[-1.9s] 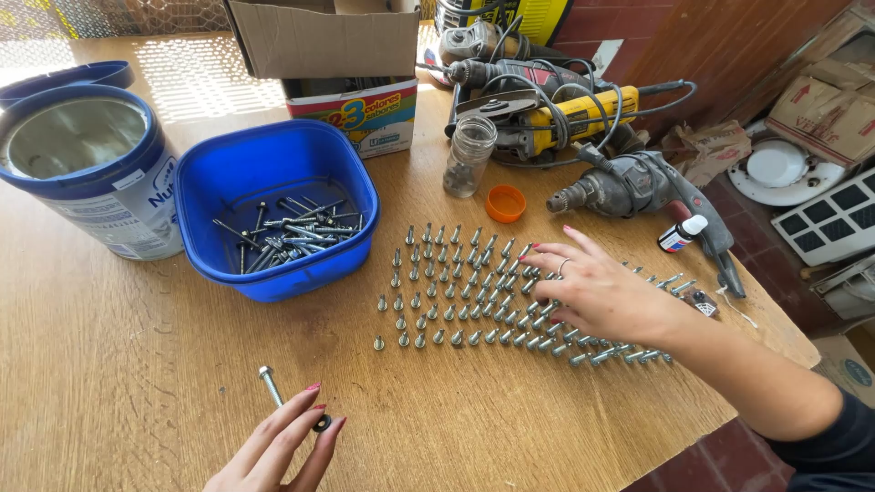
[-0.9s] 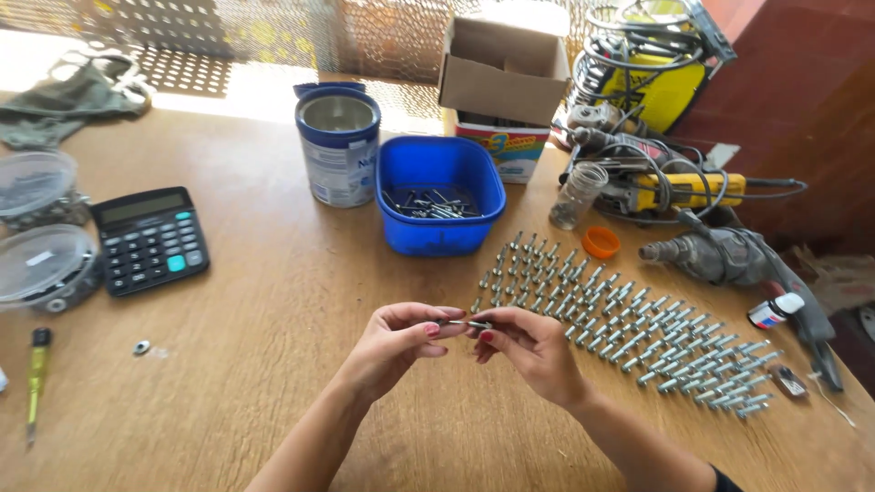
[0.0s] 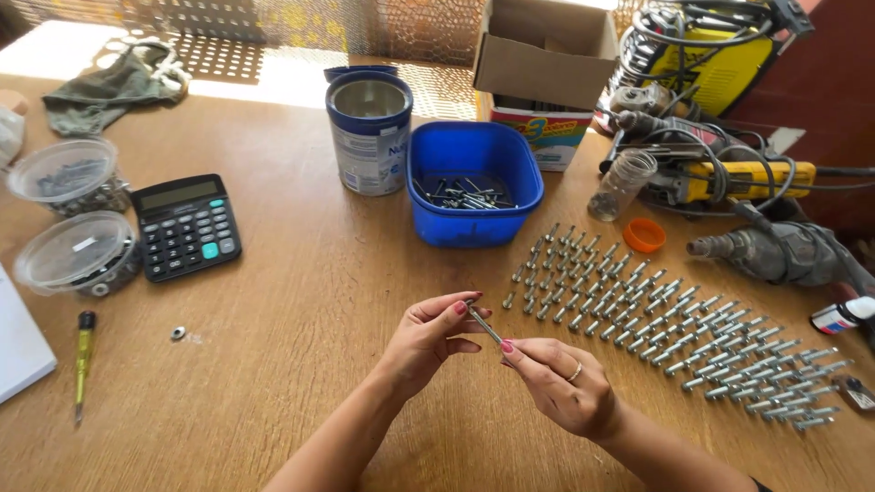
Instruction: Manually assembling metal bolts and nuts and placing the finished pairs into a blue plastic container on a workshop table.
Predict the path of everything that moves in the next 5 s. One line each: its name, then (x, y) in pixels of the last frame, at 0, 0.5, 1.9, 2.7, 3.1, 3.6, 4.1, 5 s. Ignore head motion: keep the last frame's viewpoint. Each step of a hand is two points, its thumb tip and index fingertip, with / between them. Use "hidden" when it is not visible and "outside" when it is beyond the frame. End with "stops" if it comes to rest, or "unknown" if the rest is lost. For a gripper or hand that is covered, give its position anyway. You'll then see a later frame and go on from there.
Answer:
small metal and black rubber washer: (469, 305) (471, 309) (480, 318) (481, 322) (480, 320) (486, 325) (483, 322) (480, 321)
left hand: (463, 309)/(480, 297) (468, 320)/(479, 301) (485, 332)/(480, 310) stops
right hand: (507, 360)/(509, 350) (514, 358)/(516, 343) (529, 316)/(515, 319) (526, 316)/(514, 336) (523, 328)/(518, 312) (530, 316)/(516, 340) (525, 323)/(515, 321) (518, 330)/(514, 314)

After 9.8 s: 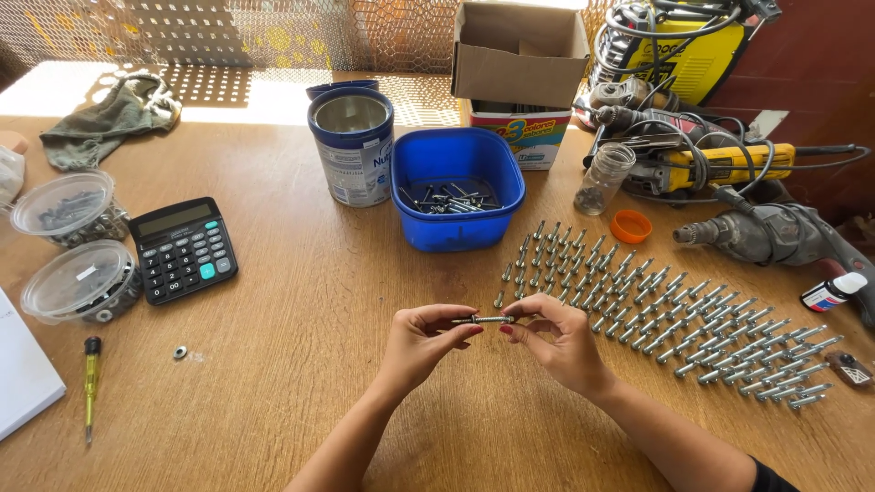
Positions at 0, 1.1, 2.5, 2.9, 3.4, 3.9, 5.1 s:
right hand: (504, 327)/(502, 312) (504, 323)/(497, 331) (506, 331)/(496, 340) (498, 342)/(495, 326) stops

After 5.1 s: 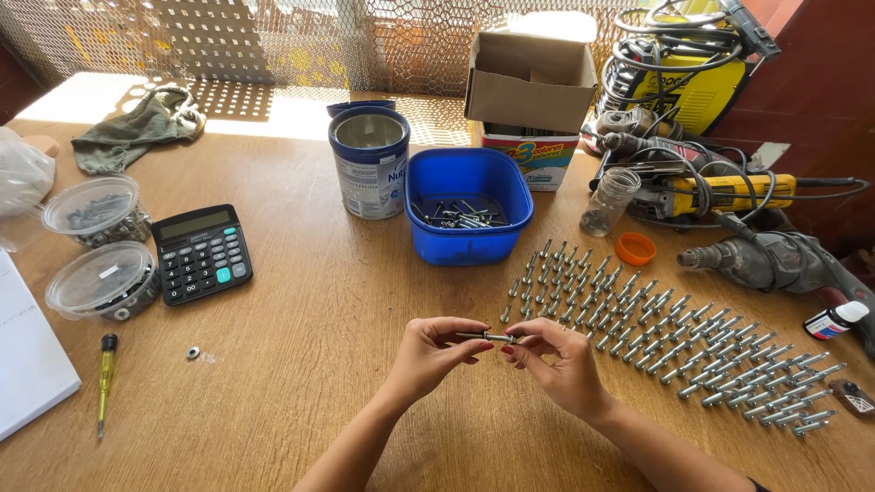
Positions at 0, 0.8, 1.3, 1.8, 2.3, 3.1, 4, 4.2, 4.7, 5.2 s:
right hand: (507, 354)/(505, 335) (509, 351)/(505, 340) (514, 346)/(504, 346) (511, 349)/(503, 357) (509, 351)/(503, 363) (505, 357)/(506, 337) (510, 356)/(504, 349) stops

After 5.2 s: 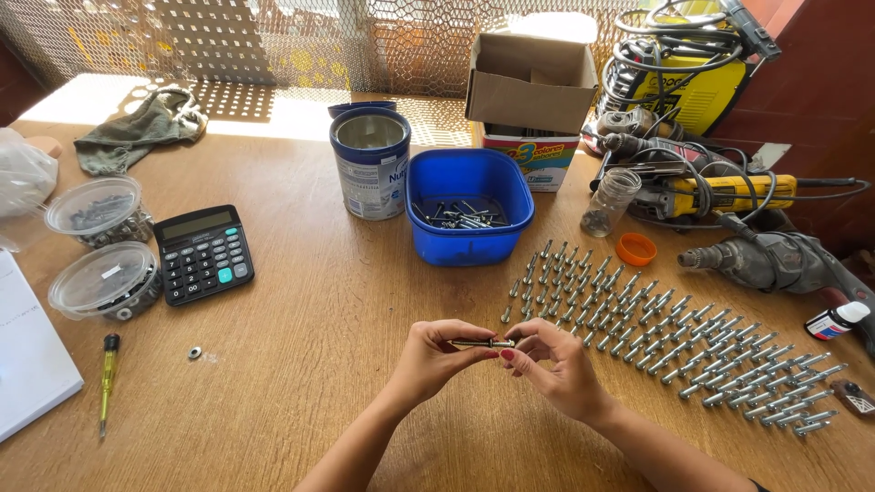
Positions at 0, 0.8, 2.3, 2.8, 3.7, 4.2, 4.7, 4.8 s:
long silver hex-head bolt: (484, 343) (485, 344) (490, 359) (491, 348) (498, 359) stops
small metal and black rubber washer: (491, 342) (493, 344) (500, 358) (494, 339) (501, 347) stops
left hand: (496, 356)/(495, 339) (500, 358)/(491, 314) (506, 375)/(505, 342) (494, 351)/(498, 319) (501, 356)/(502, 333) stops
right hand: (504, 359)/(503, 343) (509, 351)/(502, 357) (515, 348)/(516, 383) (496, 372)/(483, 340) (497, 377)/(488, 370) (507, 369)/(484, 368) (498, 382)/(490, 366) (503, 371)/(481, 364)

